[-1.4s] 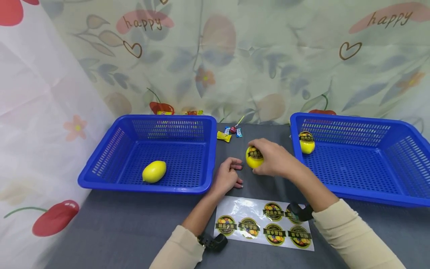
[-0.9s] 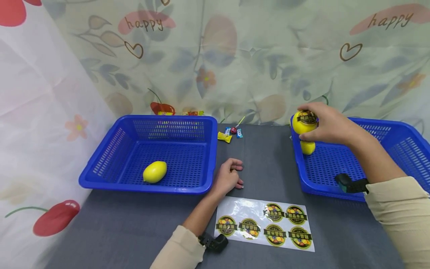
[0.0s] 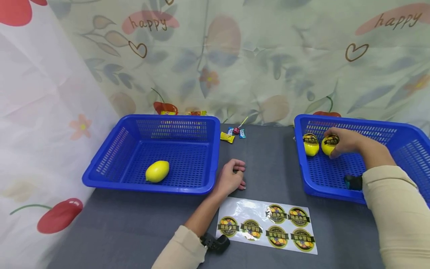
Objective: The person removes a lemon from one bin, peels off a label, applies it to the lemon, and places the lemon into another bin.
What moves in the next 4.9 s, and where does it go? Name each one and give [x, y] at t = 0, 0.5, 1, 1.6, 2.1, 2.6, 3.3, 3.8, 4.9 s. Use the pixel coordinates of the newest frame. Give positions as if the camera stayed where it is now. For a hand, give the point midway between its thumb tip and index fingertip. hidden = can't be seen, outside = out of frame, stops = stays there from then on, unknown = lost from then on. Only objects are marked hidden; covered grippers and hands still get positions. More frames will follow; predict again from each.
yellow lemon: [157, 171] [157, 171] [157, 171] [157, 171] [157, 171] [157, 171] [158, 170] [159, 169] [243, 166]
left hand: [242, 167] [242, 168] [243, 168] [249, 172] [253, 184] [170, 157] [167, 168] [168, 167] [249, 163]
right hand: [323, 146] [320, 147] [324, 142] [303, 161] [284, 219] [296, 221] [293, 223] [292, 223] [291, 219]

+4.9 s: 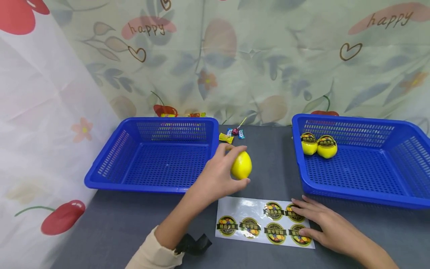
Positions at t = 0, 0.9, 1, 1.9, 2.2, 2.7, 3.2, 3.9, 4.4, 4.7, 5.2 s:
yellow lemon: [241, 165] [258, 173] stops
round black and gold sticker: [273, 211] [273, 211] [273, 211] [273, 211] [273, 211] [269, 214] [269, 214] [260, 188] [255, 167] stops
left hand: [246, 163] [261, 171] [261, 171] [263, 196] [268, 211] [268, 214] [268, 212] [260, 179] [253, 158] stops
right hand: [290, 218] [290, 217] [291, 217] [288, 219] [286, 220] [285, 220] [285, 219] [285, 219] [268, 183] [265, 163] [259, 156]

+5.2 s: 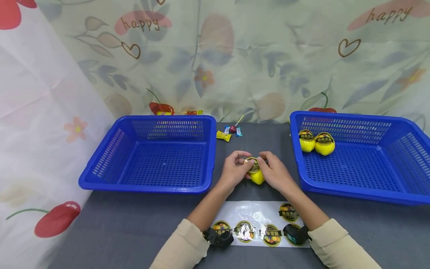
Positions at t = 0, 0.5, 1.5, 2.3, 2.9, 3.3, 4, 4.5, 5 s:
yellow lemon: [255, 172] [256, 172] [262, 171] [265, 170] [264, 171] [263, 170] [259, 172] [267, 164] [308, 130]
round black and gold sticker: [252, 165] [252, 165] [261, 164] [265, 163] [265, 164] [263, 164] hidden hidden hidden
right hand: [257, 155] [256, 157] [262, 158] [267, 156] [268, 162] [271, 162] [254, 170] [262, 162] [299, 133]

